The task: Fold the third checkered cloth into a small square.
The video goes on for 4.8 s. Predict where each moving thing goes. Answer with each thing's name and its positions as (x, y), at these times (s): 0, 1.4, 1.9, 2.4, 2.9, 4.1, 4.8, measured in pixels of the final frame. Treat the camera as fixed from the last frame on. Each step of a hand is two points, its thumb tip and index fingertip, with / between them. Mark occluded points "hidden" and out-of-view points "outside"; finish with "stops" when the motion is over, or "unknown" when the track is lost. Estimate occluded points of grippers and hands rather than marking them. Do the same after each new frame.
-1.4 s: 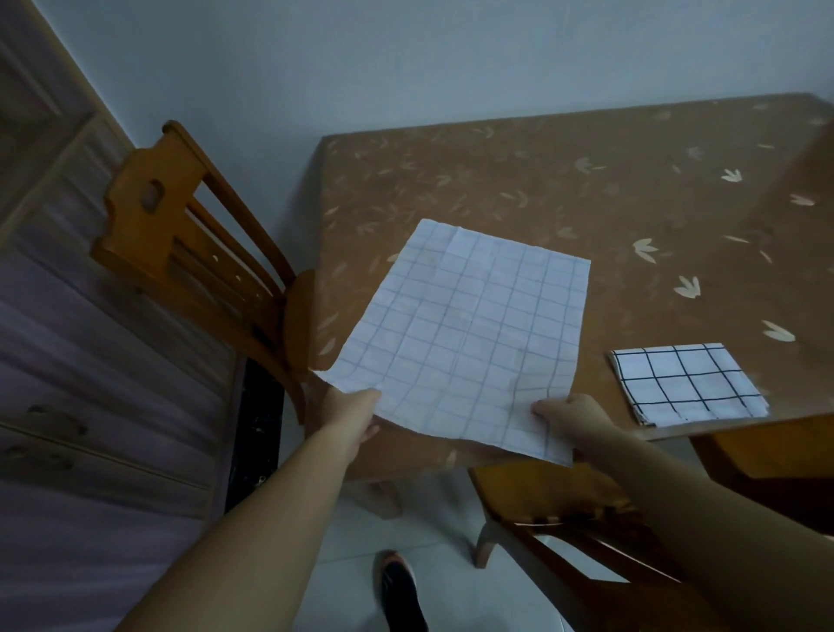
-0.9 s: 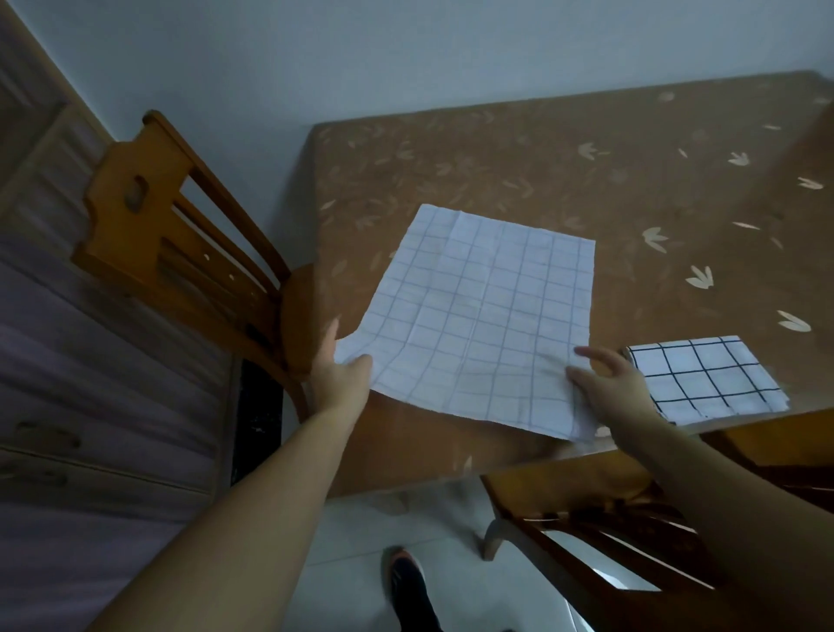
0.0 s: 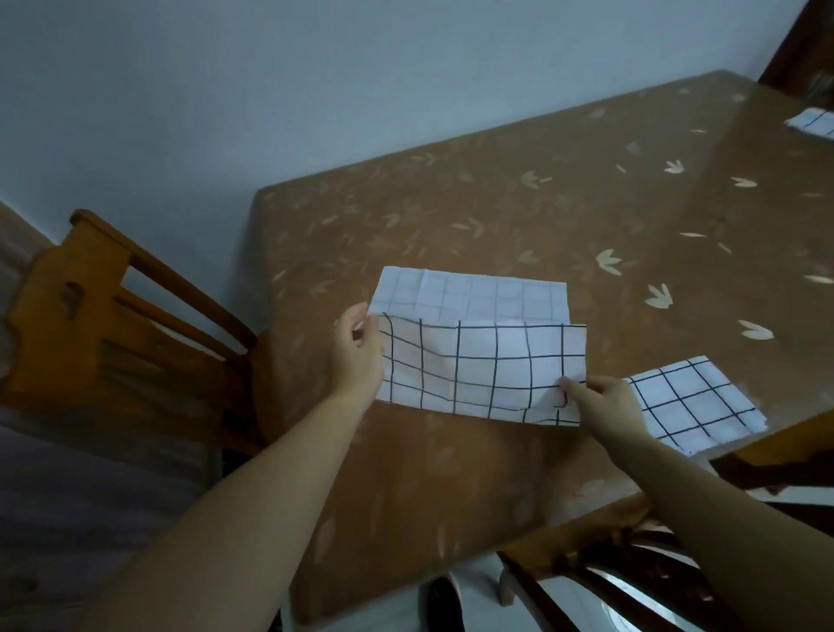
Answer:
white checkered cloth: (477, 349) (467, 319) (461, 316) (464, 315) stops
left hand: (374, 314)/(374, 305) (442, 345)/(442, 314) (443, 345)/(438, 311) (444, 343)/(447, 307) (425, 341)/(427, 306) (445, 333)/(444, 303) (486, 360)/(480, 328)
right hand: (559, 376)/(565, 400) (551, 309)/(552, 327) (510, 321)/(524, 298) (469, 344)/(482, 314) (492, 346)/(507, 318) (475, 331)/(487, 303) (520, 349)/(542, 319)

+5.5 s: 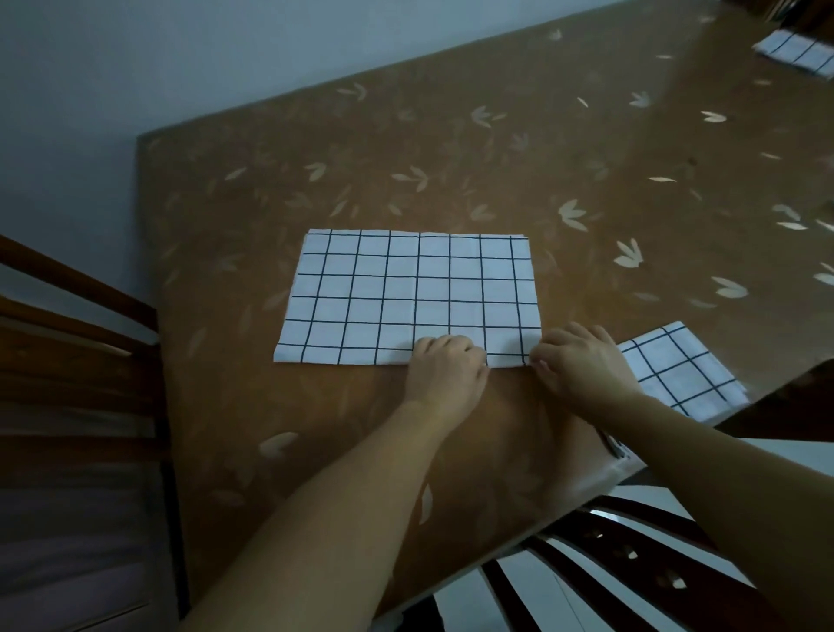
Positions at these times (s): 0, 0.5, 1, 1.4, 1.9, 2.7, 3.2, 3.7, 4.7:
white checkered cloth: (414, 297) (398, 312) (344, 423) (335, 469) (354, 442) (320, 456) stops
left hand: (489, 358)/(484, 354) (471, 393)/(480, 382) (312, 507)/(302, 483) (238, 536)/(236, 514) (285, 514)/(282, 487) (225, 497)/(221, 514) (230, 492)/(218, 494) (276, 484)/(265, 440) (319, 494)/(303, 429)
right hand: (536, 361)/(539, 367) (492, 394)/(479, 339) (477, 473)/(461, 425) (414, 475)/(407, 455) (412, 421)/(416, 405) (381, 425)/(382, 421) (387, 426)/(401, 443) (394, 426)/(412, 414) (323, 473)/(335, 405)

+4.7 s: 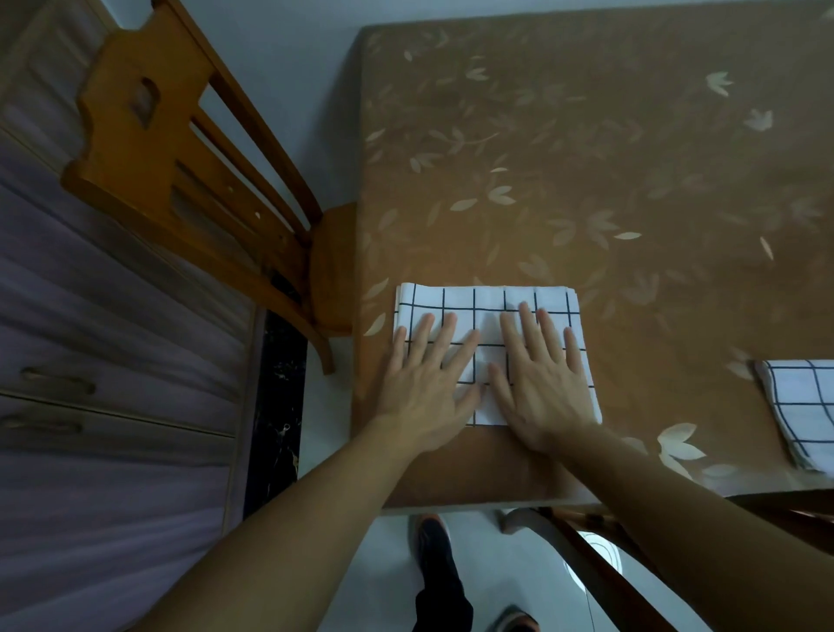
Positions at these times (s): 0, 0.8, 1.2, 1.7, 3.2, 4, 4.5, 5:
white checkered cloth: (491, 352) (488, 353) (486, 355) (496, 356) (529, 348) (553, 327) (582, 333) (565, 327)
left hand: (482, 379)/(475, 322) (481, 379)/(463, 317) (453, 334)/(423, 287) (447, 373)/(406, 326) (478, 333)/(418, 273) (572, 288)/(530, 303) (572, 250)/(591, 209) (558, 258)/(577, 230)
right hand: (494, 362)/(510, 311) (482, 352)/(492, 303) (495, 351)/(512, 303) (457, 436)/(461, 387) (607, 287)/(615, 246) (608, 287)/(619, 216) (638, 255)/(637, 279) (665, 278)/(633, 283)

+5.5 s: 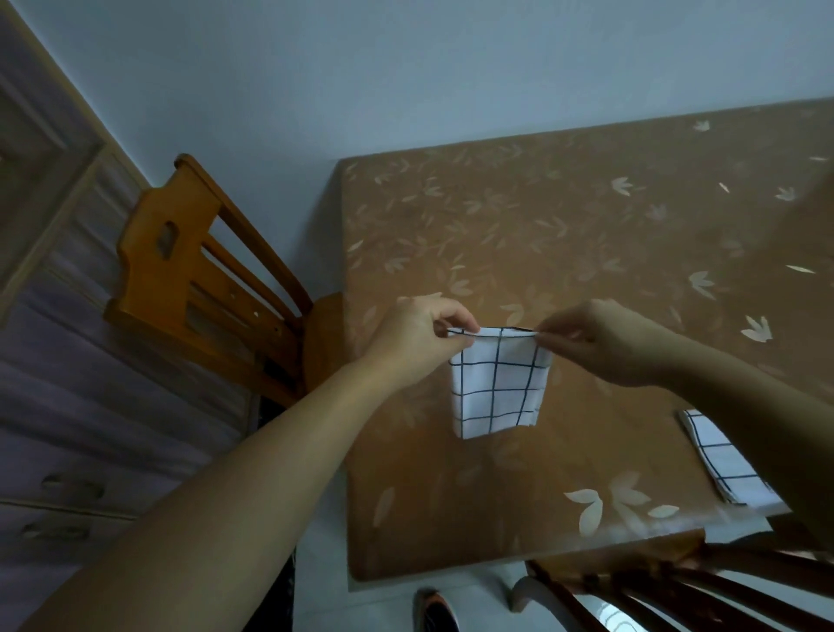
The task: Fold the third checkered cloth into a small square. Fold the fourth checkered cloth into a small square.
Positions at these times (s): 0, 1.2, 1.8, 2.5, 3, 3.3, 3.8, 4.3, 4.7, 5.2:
white checkered cloth: (499, 379) (503, 352) (527, 350) (470, 333) (418, 295) (401, 243) stops
left hand: (474, 337)/(482, 330) (506, 305)/(453, 325) (456, 376)/(427, 388) (417, 358)/(415, 330) (319, 290)/(316, 279) (298, 284)/(301, 275) (387, 299)/(386, 275) (561, 388)/(538, 343) outside/(698, 530) outside
right hand: (537, 333)/(528, 338) (529, 272)/(548, 299) (580, 275)/(588, 299) (544, 339)/(546, 347) (417, 310)/(417, 307) (380, 293)/(378, 297) (454, 303)/(462, 292) (703, 378)/(700, 334) outside outside

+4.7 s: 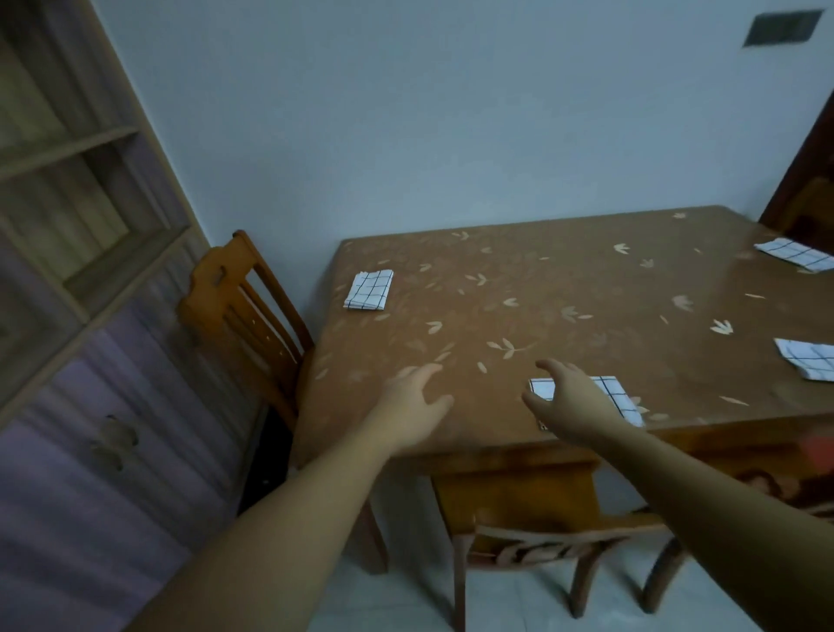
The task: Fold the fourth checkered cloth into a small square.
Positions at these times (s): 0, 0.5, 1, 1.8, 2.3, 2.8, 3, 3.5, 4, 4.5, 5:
white checkered cloth: (809, 358) (809, 358) (809, 358) (809, 358) (817, 370) (817, 376) (821, 382) (806, 388) (799, 391) (796, 391) (802, 381)
left hand: (450, 393)/(439, 362) (555, 507)/(522, 448) outside outside (812, 372)/(794, 371) (819, 372)/(825, 385) (829, 381)/outside outside/(816, 367) outside/(811, 357) outside/(806, 357) outside/(792, 349)
right hand: (521, 387)/(536, 357) (680, 503)/(689, 438) outside outside outside outside outside outside outside outside outside

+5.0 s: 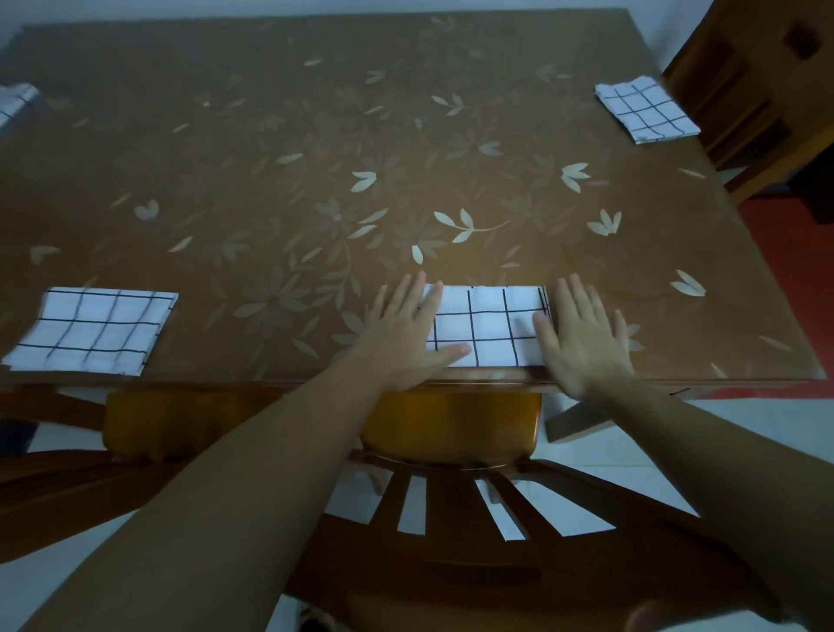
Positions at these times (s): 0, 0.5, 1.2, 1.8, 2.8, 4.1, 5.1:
white checkered cloth: (13, 102) (13, 102) (13, 102) (13, 102) (13, 102) (13, 102) (0, 129)
left hand: (467, 343)/(439, 278) (222, 355)/(193, 297) outside outside/(13, 328) outside outside outside
right hand: (537, 310)/(559, 275) (337, 312)/(369, 265) (23, 383)/(69, 364) (135, 326)/(126, 331) outside outside outside

